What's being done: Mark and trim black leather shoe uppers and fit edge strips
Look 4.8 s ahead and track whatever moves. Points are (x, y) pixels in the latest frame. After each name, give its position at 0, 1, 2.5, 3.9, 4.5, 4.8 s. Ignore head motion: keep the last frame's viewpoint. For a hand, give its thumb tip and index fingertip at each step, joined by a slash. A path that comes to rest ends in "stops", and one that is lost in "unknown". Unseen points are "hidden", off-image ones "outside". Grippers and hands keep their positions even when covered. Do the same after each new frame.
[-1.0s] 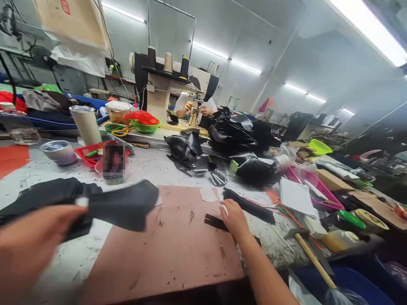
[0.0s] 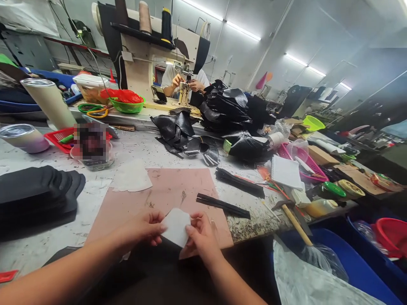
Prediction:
black leather shoe upper: (143, 258) (146, 259) (138, 247) (160, 241) (161, 239) (162, 238)
white reinforcement patch: (176, 227) (176, 226) hidden (185, 221) stops
white reinforcement patch: hidden hidden (113, 179) (87, 261) (95, 251) (98, 249)
left hand: (171, 225)/(164, 226) (163, 224)/(162, 222) (106, 182)/(112, 173) (75, 257)/(51, 267) (79, 247)/(59, 253) (82, 245)/(64, 250)
right hand: (189, 224)/(191, 219) (187, 226)/(185, 225) (121, 188)/(118, 183) (106, 252)/(111, 231) (110, 245)/(122, 217) (112, 244)/(122, 218)

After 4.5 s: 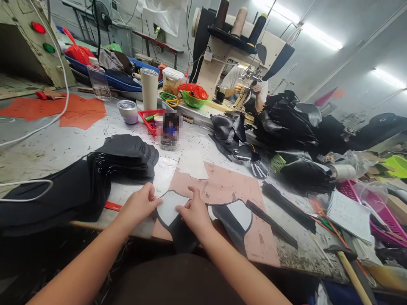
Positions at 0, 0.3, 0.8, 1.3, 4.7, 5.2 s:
black leather shoe upper: (209, 220) (209, 220) (208, 216) (201, 212) (225, 199) (225, 198)
white reinforcement patch: (240, 214) (240, 214) (240, 214) (238, 204) hidden hidden
black zipper strip: (272, 224) (272, 224) (272, 224) (272, 224) (233, 232) (235, 231)
left hand: (160, 199)/(150, 198) (161, 199)/(152, 197) (160, 200)/(154, 206) (167, 189)/(163, 187) (201, 231)/(202, 234) (224, 246)/(220, 219)
right hand: (180, 208)/(187, 189) (180, 208)/(186, 190) (172, 215)/(179, 207) (248, 211)/(242, 208) unknown

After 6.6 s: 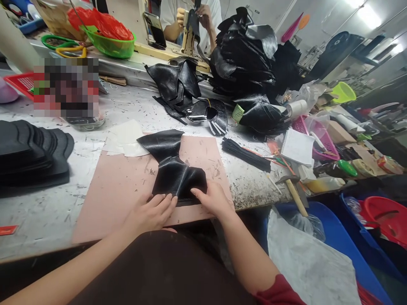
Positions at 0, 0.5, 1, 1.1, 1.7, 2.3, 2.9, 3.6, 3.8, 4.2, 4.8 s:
black leather shoe upper: (174, 167) (174, 166) (172, 173) (167, 176) (166, 181) (166, 180) (166, 179) (160, 182) stops
black zipper strip: (184, 202) (187, 201) (165, 202) (150, 202) (153, 209) (151, 209) (147, 208) (138, 213) (135, 213) stops
left hand: (178, 228)/(178, 199) (185, 230)/(181, 200) (175, 221)/(171, 220) (162, 205)/(166, 204) (164, 202)/(165, 205) (166, 202)/(162, 199) (164, 202)/(162, 198) (159, 204)/(156, 217) (160, 208)/(157, 210) (163, 207)/(156, 221) (168, 210)/(166, 212)
right hand: (194, 189)/(194, 185) (195, 188)/(194, 185) (190, 193)/(189, 186) (185, 198)/(184, 187) (179, 207)/(174, 199) (179, 207)/(176, 196) (178, 205)/(176, 192) (173, 210)/(172, 198) (172, 210)/(171, 198) (175, 209)/(174, 204) (174, 209)/(172, 205)

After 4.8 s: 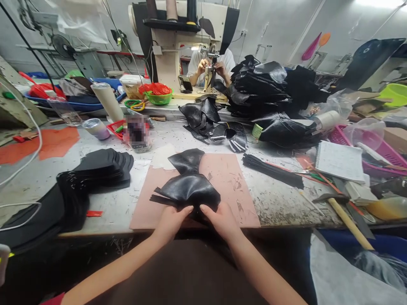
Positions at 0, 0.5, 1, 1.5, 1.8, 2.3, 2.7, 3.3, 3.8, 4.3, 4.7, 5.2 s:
black leather shoe upper: (189, 183) (187, 185) (190, 184) (190, 182) (190, 180) (190, 180) (190, 181) (190, 179) (197, 180) (200, 178) stops
black zipper strip: (173, 203) (168, 203) (168, 197) (170, 194) (170, 194) (171, 193) (172, 193) (173, 192) (195, 208) (206, 204) stops
thin white marking pen: (310, 202) (310, 202) (310, 202) (310, 202) (310, 202) (310, 202) (310, 202) (310, 202) (310, 202) (288, 194) (273, 189) (229, 205)
left hand: (195, 206)/(194, 209) (193, 207)/(191, 210) (196, 205)/(194, 206) (198, 207)/(192, 201) (196, 205)/(194, 205) (199, 206)/(197, 206) (204, 208)/(200, 202) (205, 209)/(202, 203) (204, 216)/(200, 213) (208, 226)/(207, 229) stops
right hand: (200, 205)/(198, 203) (199, 209)/(198, 211) (200, 206)/(201, 203) (201, 206)/(199, 203) (204, 203)/(205, 212) (204, 203)/(205, 210) (204, 203)/(207, 209) (205, 202)/(204, 207) (220, 203)/(215, 201) (306, 197)/(303, 193) (262, 190)/(260, 192) (225, 207)/(220, 207)

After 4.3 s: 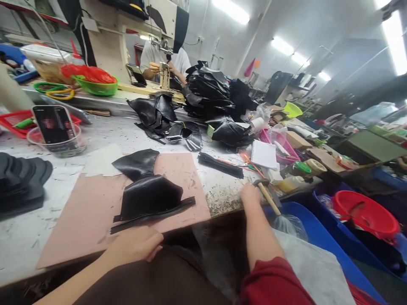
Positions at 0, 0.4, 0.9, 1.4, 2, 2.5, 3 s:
black leather shoe upper: (148, 186) (148, 186) (148, 186) (148, 186) (148, 186) (141, 197) (147, 195)
thin white marking pen: (226, 190) (216, 187) (178, 210) (177, 211) (209, 202) (216, 204) (216, 204)
left hand: (156, 240)/(157, 244) (159, 240)/(160, 240) (160, 240)/(161, 240) (158, 241)/(158, 241) (162, 238)/(161, 238) (152, 238)/(153, 243) (136, 246)/(144, 229)
right hand: (245, 189)/(243, 187) (211, 190)/(210, 192) (177, 214)/(173, 215) (177, 214)/(173, 215) (207, 200)/(203, 205) (161, 234)/(154, 228) (156, 234)/(141, 225)

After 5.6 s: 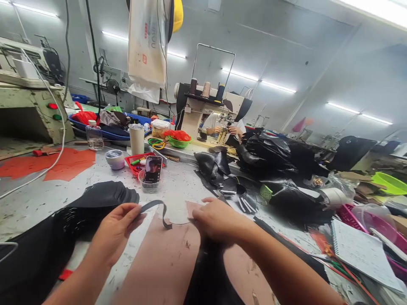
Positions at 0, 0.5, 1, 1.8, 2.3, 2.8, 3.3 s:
black leather shoe upper: (211, 267) outside outside outside outside outside outside
black zipper strip: hidden (230, 263) (228, 268) (238, 271) (239, 274) (240, 281) (236, 295)
right hand: (200, 224)/(198, 228) outside outside outside outside outside outside

